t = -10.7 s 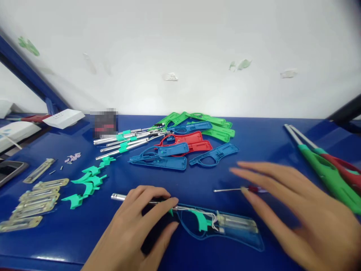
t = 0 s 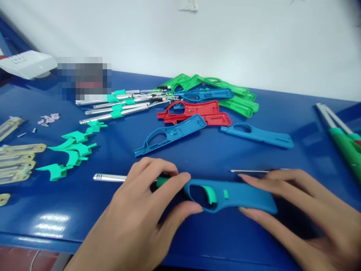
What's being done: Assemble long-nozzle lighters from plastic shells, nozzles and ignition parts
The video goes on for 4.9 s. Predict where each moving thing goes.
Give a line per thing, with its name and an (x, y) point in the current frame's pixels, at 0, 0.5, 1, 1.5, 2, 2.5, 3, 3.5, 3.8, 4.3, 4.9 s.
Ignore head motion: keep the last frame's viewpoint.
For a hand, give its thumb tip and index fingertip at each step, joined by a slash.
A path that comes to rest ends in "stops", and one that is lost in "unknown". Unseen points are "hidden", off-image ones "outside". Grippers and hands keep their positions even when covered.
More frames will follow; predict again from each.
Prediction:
blue lighter body with metal nozzle: (195, 194) (196, 193) (196, 190) (202, 194) (206, 200) (212, 198) (207, 191) (202, 196) (202, 198) (199, 197) (205, 197)
blue lighter cover shell: (228, 196) (227, 196) (227, 191) (228, 194) (227, 199) (232, 199) (231, 192) (228, 200) (229, 201) (230, 201) (238, 206)
left hand: (191, 196)/(193, 179) (190, 192)/(195, 179) (194, 199)/(197, 177) (184, 191)/(203, 184) (200, 201)/(218, 185) (185, 194)/(214, 189) (202, 197)/(217, 177) (207, 202)/(219, 183) (200, 201)/(211, 176) (165, 183)/(180, 178) (174, 198)/(187, 185)

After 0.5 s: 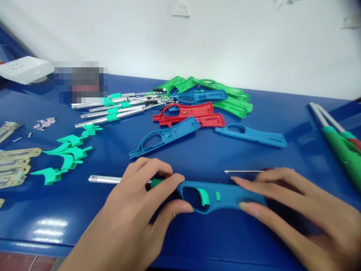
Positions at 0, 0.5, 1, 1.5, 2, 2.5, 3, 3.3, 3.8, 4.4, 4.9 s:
blue lighter body with metal nozzle: (191, 195) (191, 192) (197, 196) (201, 201) (206, 199) (201, 192) (196, 197) (197, 199) (194, 198) (199, 198) (205, 205)
blue lighter cover shell: (221, 197) (221, 192) (222, 195) (221, 200) (225, 200) (225, 193) (221, 201) (223, 202) (224, 202) (232, 207) (237, 206)
left hand: (184, 193)/(189, 181) (188, 200)/(191, 179) (178, 192)/(197, 185) (194, 202)/(211, 186) (180, 196)/(208, 191) (196, 199)/(210, 178) (201, 204)/(212, 184) (194, 203)/(204, 177) (159, 185)/(174, 180) (168, 200)/(181, 187) (187, 205)/(197, 192)
right hand: (246, 204)/(235, 179) (252, 205)/(235, 179) (234, 209)/(228, 184) (245, 212)/(234, 194) (247, 214)/(238, 195) (263, 207)/(246, 189) (252, 212)/(241, 197) (246, 212)/(238, 189) (244, 210)/(238, 186) (250, 213)/(252, 192) (253, 226)/(245, 205)

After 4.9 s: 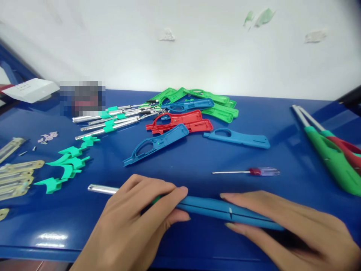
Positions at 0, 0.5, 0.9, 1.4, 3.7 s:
blue lighter body with metal nozzle: (192, 206) (192, 209) (199, 212) (199, 209) (223, 157)
blue lighter cover shell: (220, 205) (217, 207) (215, 208) (215, 207) (240, 187)
left hand: (175, 207)/(184, 194) (171, 207)/(186, 199) (181, 210)/(199, 202) (173, 206)/(198, 200) (282, 208)/(256, 175)
right hand: (236, 224)/(228, 204) (230, 224)/(221, 201) (243, 221)/(229, 210) (228, 227)/(224, 197) (240, 217)/(220, 176)

